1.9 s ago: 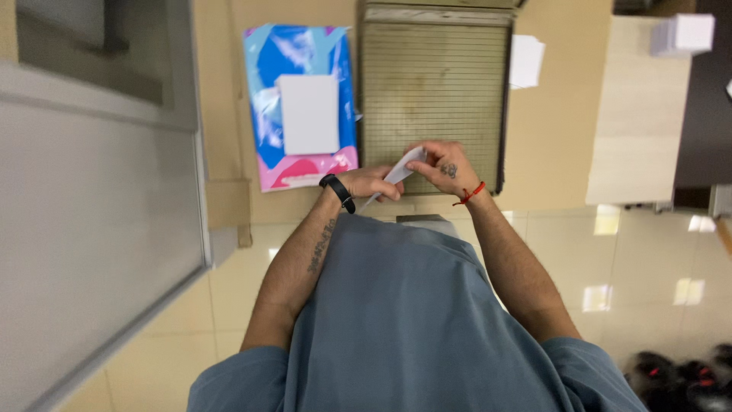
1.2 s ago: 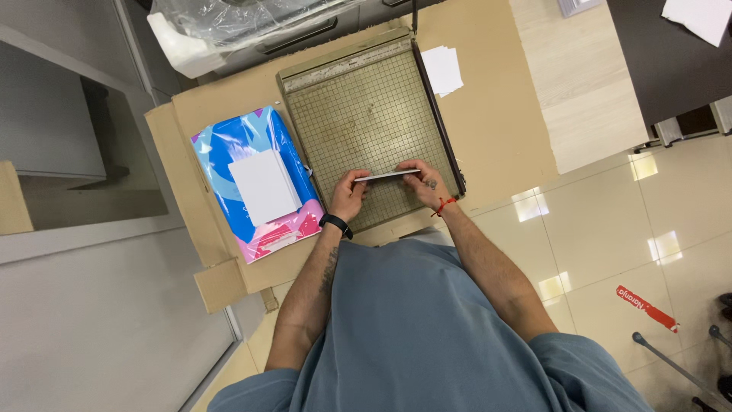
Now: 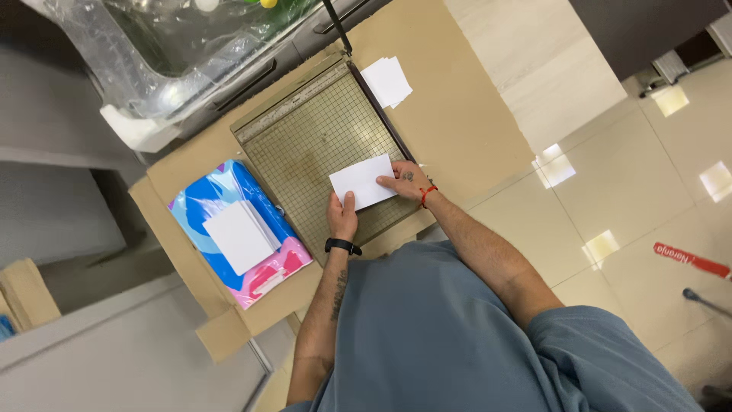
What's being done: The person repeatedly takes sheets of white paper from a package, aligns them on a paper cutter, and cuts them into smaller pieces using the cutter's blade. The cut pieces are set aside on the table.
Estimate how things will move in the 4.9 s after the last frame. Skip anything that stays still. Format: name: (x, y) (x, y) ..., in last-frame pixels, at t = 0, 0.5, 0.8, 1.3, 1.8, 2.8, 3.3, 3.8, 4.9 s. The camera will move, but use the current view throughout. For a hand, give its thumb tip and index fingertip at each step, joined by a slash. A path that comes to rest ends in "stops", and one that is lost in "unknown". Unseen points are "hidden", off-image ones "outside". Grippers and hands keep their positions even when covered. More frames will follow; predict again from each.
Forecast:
white paper sheets: (363, 182) (365, 170) (393, 141) (379, 104) (383, 101) (387, 98) (378, 96) (369, 96) (379, 94)
black paper cutter blade arm: (335, 21) (335, 21) (335, 21) (335, 21) (335, 21) (335, 21) (335, 21) (335, 21) (371, 88)
left hand: (348, 192)/(348, 189) (357, 175)/(353, 181) (378, 149)/(362, 149) (367, 114)/(360, 98) (372, 111)/(361, 93) (372, 111)/(360, 93) (373, 108)/(361, 92) (366, 99)/(359, 95) (370, 103)/(356, 82)
right hand: (375, 178)/(379, 176) (402, 155)/(403, 154) (408, 130)/(409, 131) (392, 94)/(394, 95) (394, 88)/(396, 89) (394, 87)/(397, 87) (406, 96)/(408, 95) outside (368, 125)/(368, 100)

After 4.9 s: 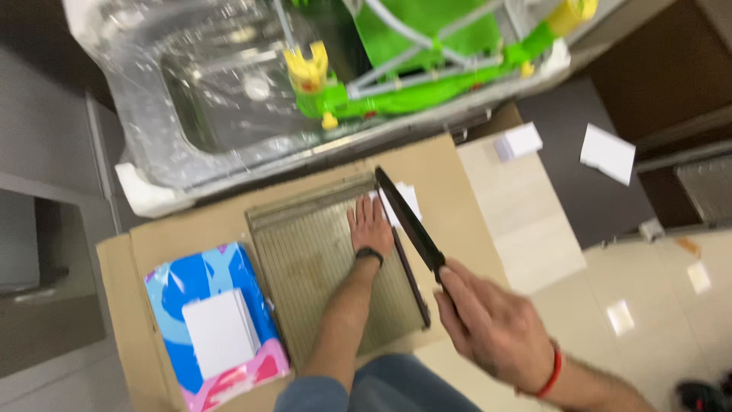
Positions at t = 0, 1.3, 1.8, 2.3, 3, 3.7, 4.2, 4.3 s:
white paper sheets: (390, 206) (393, 204) (388, 205) (382, 203) (386, 205) (411, 200) stops
black paper cutter blade arm: (412, 227) (411, 256) (457, 180) (383, 34) (380, 129) stops
left hand: (385, 217)/(376, 194) (389, 215)/(382, 194) (388, 211)/(380, 190) (379, 212)/(371, 189) (377, 216)/(371, 195) (382, 217)/(376, 199) (382, 224)/(372, 204) (389, 237)/(375, 217)
right hand: (437, 294)/(444, 274) (458, 369)/(458, 330) (478, 194)/(511, 192) outside (407, 181)/(405, 179) (423, 209)/(428, 210) (463, 287)/(462, 284) (461, 297)/(460, 293)

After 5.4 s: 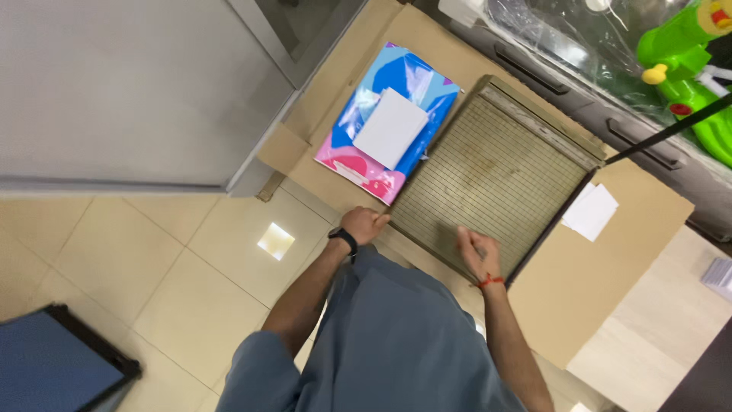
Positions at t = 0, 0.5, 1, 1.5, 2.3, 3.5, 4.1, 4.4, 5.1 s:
left hand: (390, 213)/(373, 232) (307, 211)/(292, 226) (311, 201)/(295, 214) (312, 199)/(299, 211) (313, 199)/(300, 211) (363, 142)/(366, 147) (363, 146)/(367, 152) (364, 144)/(367, 150) (348, 148)/(351, 136)
right hand: (460, 228)/(461, 247) (373, 160)/(381, 137) (370, 158)/(382, 138) (378, 149)/(383, 150) (367, 156)/(378, 139) (375, 149)/(383, 131) (371, 152)/(383, 132) (367, 156)/(382, 131) (367, 156)/(383, 128)

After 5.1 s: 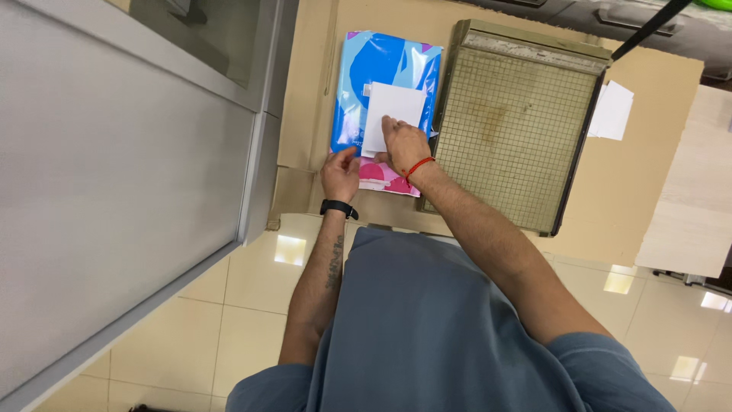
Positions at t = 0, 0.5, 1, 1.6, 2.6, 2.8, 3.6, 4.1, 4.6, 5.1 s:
white paper sheets: (395, 118) (396, 117) (395, 117) (394, 119) (498, 176) (497, 182) (498, 193) (509, 176) (543, 182) (582, 134)
left hand: (358, 159)/(356, 146) (367, 159)/(362, 148) (367, 160)/(361, 148) (367, 158)/(368, 147) (466, 166)/(474, 161) (469, 172)/(478, 167) (486, 182)/(483, 182) (501, 175)/(477, 169) (542, 179)/(527, 183) (570, 137)/(576, 119)
right hand: (381, 159)/(385, 124) (378, 163)/(388, 123) (379, 161)/(388, 123) (381, 153)/(388, 129) (516, 183)/(521, 177) (515, 191)/(520, 183) (518, 193)/(517, 190) (555, 179)/(556, 177) (556, 183)/(553, 181) (590, 140)/(590, 141)

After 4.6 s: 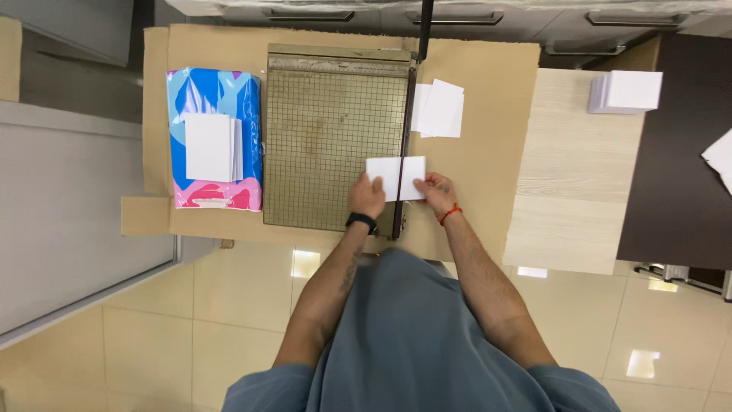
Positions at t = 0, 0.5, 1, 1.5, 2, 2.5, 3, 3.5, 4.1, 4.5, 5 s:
white paper sheets: (396, 179) (414, 126) (418, 109) (417, 109) (420, 107) (422, 108) (422, 109) (422, 108) (414, 99) (410, 94) (409, 94)
black paper cutter blade arm: (427, 25) (427, 25) (427, 25) (427, 25) (427, 25) (427, 25) (427, 25) (427, 25) (427, 25) (427, 25) outside
left hand: (380, 176)/(375, 181) (391, 132)/(393, 113) (399, 120)/(403, 99) (398, 119)/(401, 98) (403, 122)/(408, 98) (403, 123)/(409, 100) (403, 122)/(408, 99) (404, 123)/(408, 99) (401, 118)/(404, 95) (398, 110)/(401, 91) (401, 110)/(401, 87)
right hand: (414, 178)/(416, 176) (433, 131)/(435, 132) (438, 115)/(440, 115) (439, 115)/(441, 115) (442, 111)/(444, 112) (443, 112)/(445, 112) (442, 112)/(444, 112) (441, 111)/(444, 112) (473, 119)/(476, 118) outside outside

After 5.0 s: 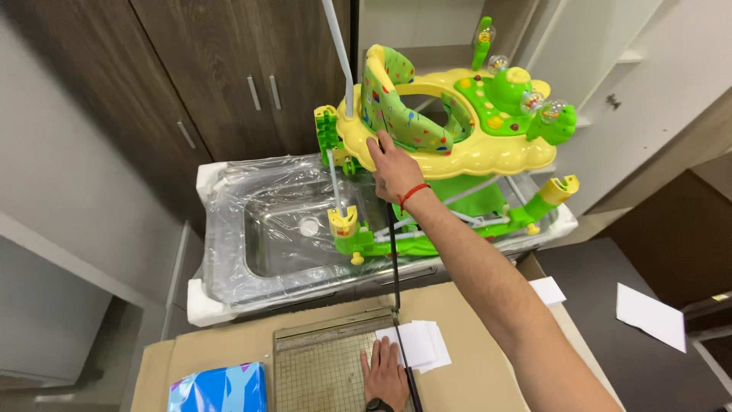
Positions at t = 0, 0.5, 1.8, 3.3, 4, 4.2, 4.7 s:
white paper sheets: (404, 346) (398, 347) (405, 351) (390, 346) (409, 354) (420, 353) (427, 356)
black paper cutter blade arm: (390, 217) (394, 318) (420, 408) (390, 212) (396, 250) stops
left hand: (403, 362)/(395, 341) (400, 366)/(395, 341) (406, 370)/(399, 342) (391, 362)/(390, 338) (404, 377)/(398, 345) (406, 377)/(400, 346) (399, 381)/(395, 349)
right hand: (384, 175)/(370, 147) (391, 310)/(400, 305) outside (399, 164)/(390, 135) (424, 363)/(429, 361) (428, 370)/(429, 371) outside

